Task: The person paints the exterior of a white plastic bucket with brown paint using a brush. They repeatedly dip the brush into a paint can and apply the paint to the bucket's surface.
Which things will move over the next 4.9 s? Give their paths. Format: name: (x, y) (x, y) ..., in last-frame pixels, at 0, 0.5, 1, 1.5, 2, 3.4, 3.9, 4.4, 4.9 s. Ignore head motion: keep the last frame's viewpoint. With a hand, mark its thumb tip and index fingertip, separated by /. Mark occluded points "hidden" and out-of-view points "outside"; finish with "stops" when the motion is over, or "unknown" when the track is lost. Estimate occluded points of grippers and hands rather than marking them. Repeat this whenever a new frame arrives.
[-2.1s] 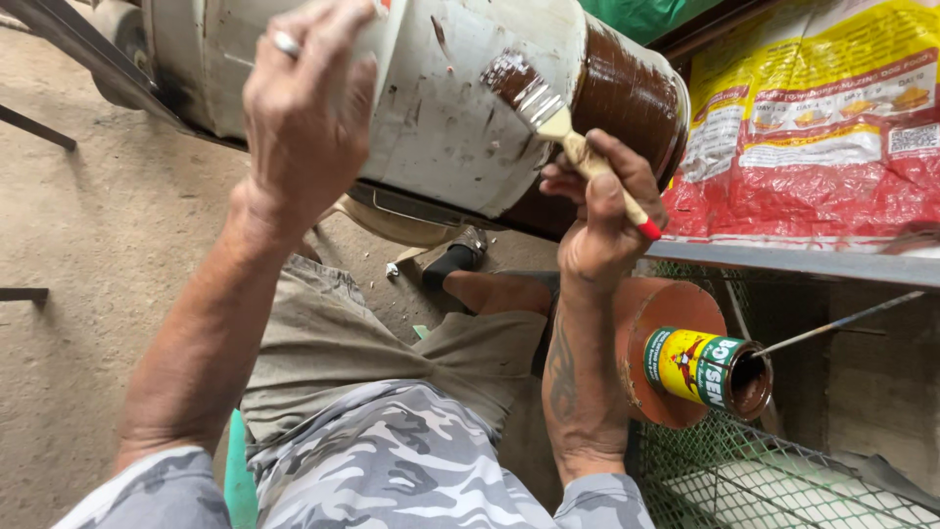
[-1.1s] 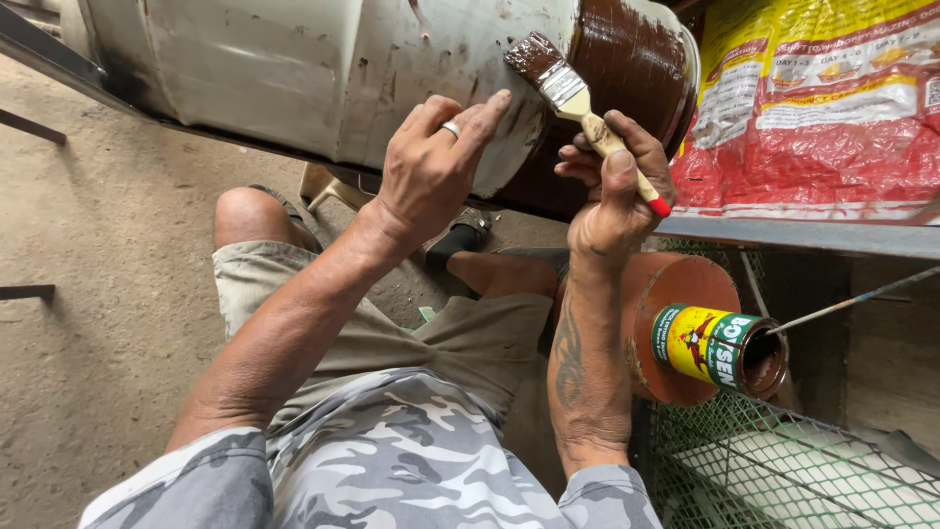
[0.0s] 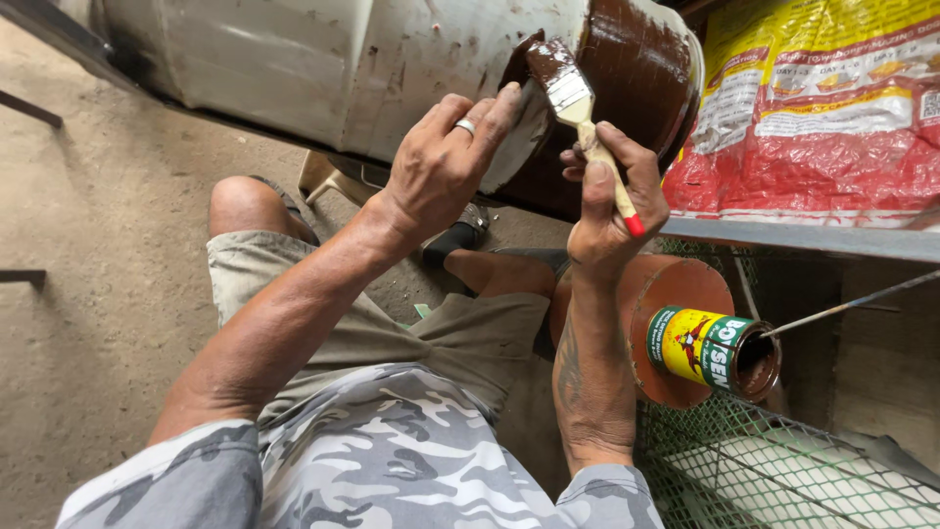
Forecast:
paintbrush with red-tipped wooden handle: (583, 128) (571, 121) (573, 131) (570, 127) (574, 124) (562, 117) stops
left hand: (478, 133)/(510, 79) (481, 122)/(506, 70) (412, 41)/outside (412, 35)/outside (412, 42)/(432, 2) (383, 18)/outside (395, 30)/outside unknown
right hand: (601, 164)/(604, 129) (587, 157)/(590, 127) (584, 167)/(591, 134) (580, 165)/(586, 132) (578, 162)/(588, 129) (567, 154)/(578, 121) stops

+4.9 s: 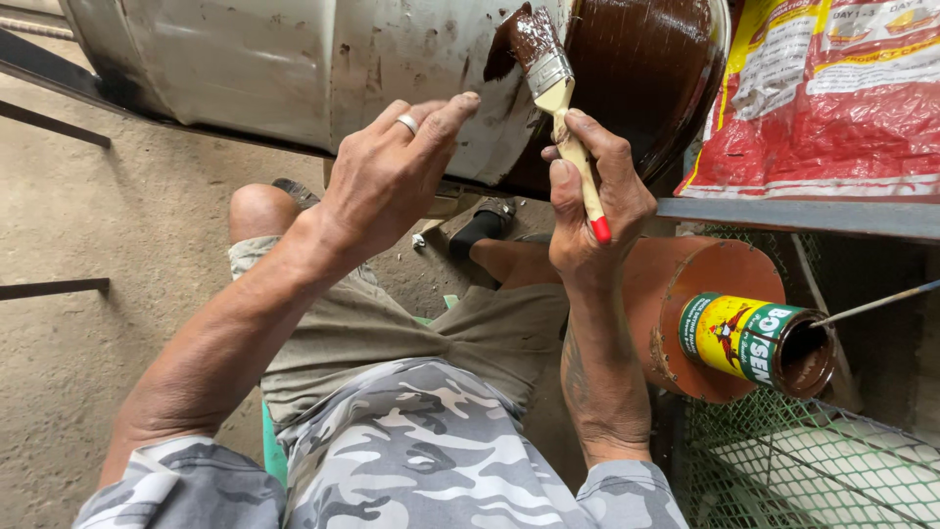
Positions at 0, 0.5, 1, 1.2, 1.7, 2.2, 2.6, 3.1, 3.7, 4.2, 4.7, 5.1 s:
paintbrush with red-tipped wooden handle: (561, 113) (561, 115) (558, 112) (558, 112) (559, 116) (558, 114) (555, 110) (551, 113) (536, 195) (512, 211) (591, 132) (534, 157)
left hand: (444, 139)/(464, 93) (462, 119)/(490, 64) (497, 126)/(513, 89) (479, 85)/(497, 58) (461, 115)/(477, 73) (478, 128)/(499, 73) (492, 119)/(508, 80) (378, 52)/(390, 18) (368, 244)/(377, 227) (352, 229)/(357, 201) (350, 224)/(348, 202) (364, 226)/(360, 200)
right hand: (560, 157)/(575, 116) (562, 156)/(575, 117) (561, 156)/(573, 117) (558, 155)/(571, 116) (561, 157)/(573, 119) (557, 157)/(569, 118) (555, 155)/(566, 117) (550, 153)/(564, 117) (545, 232)/(549, 199) (509, 246)/(505, 216) (601, 153)/(593, 127) (533, 203)/(529, 171)

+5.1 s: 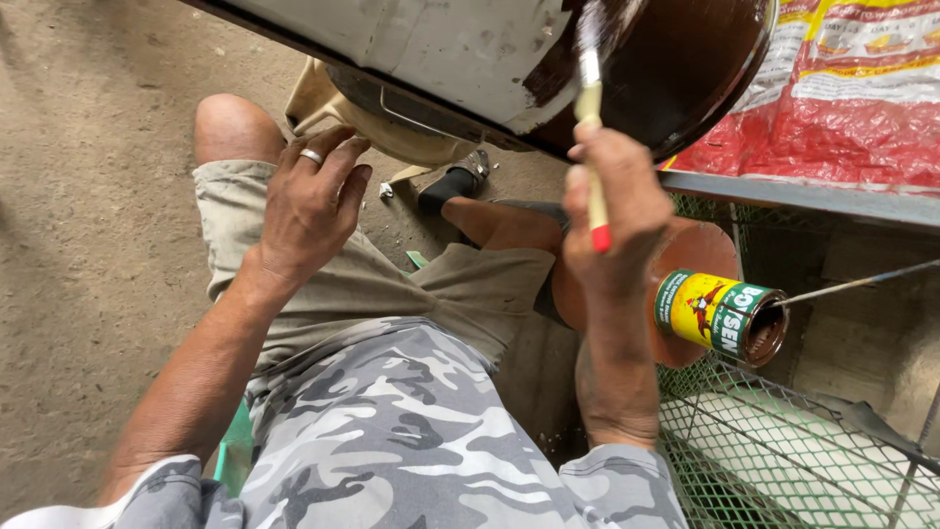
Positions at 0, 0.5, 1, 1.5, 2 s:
paintbrush with red-tipped wooden handle: (590, 118) (518, 188) (451, 123) (472, 90) (432, 89)
left hand: (364, 171)/(363, 140) (331, 188)/(330, 164) (330, 190)/(329, 169) (331, 194)/(330, 173) (331, 193)/(331, 176)
right hand: (580, 170)/(583, 132) (530, 226)/(520, 195) (474, 148)/(443, 119) (492, 116)/(462, 87) (437, 114)/(402, 86)

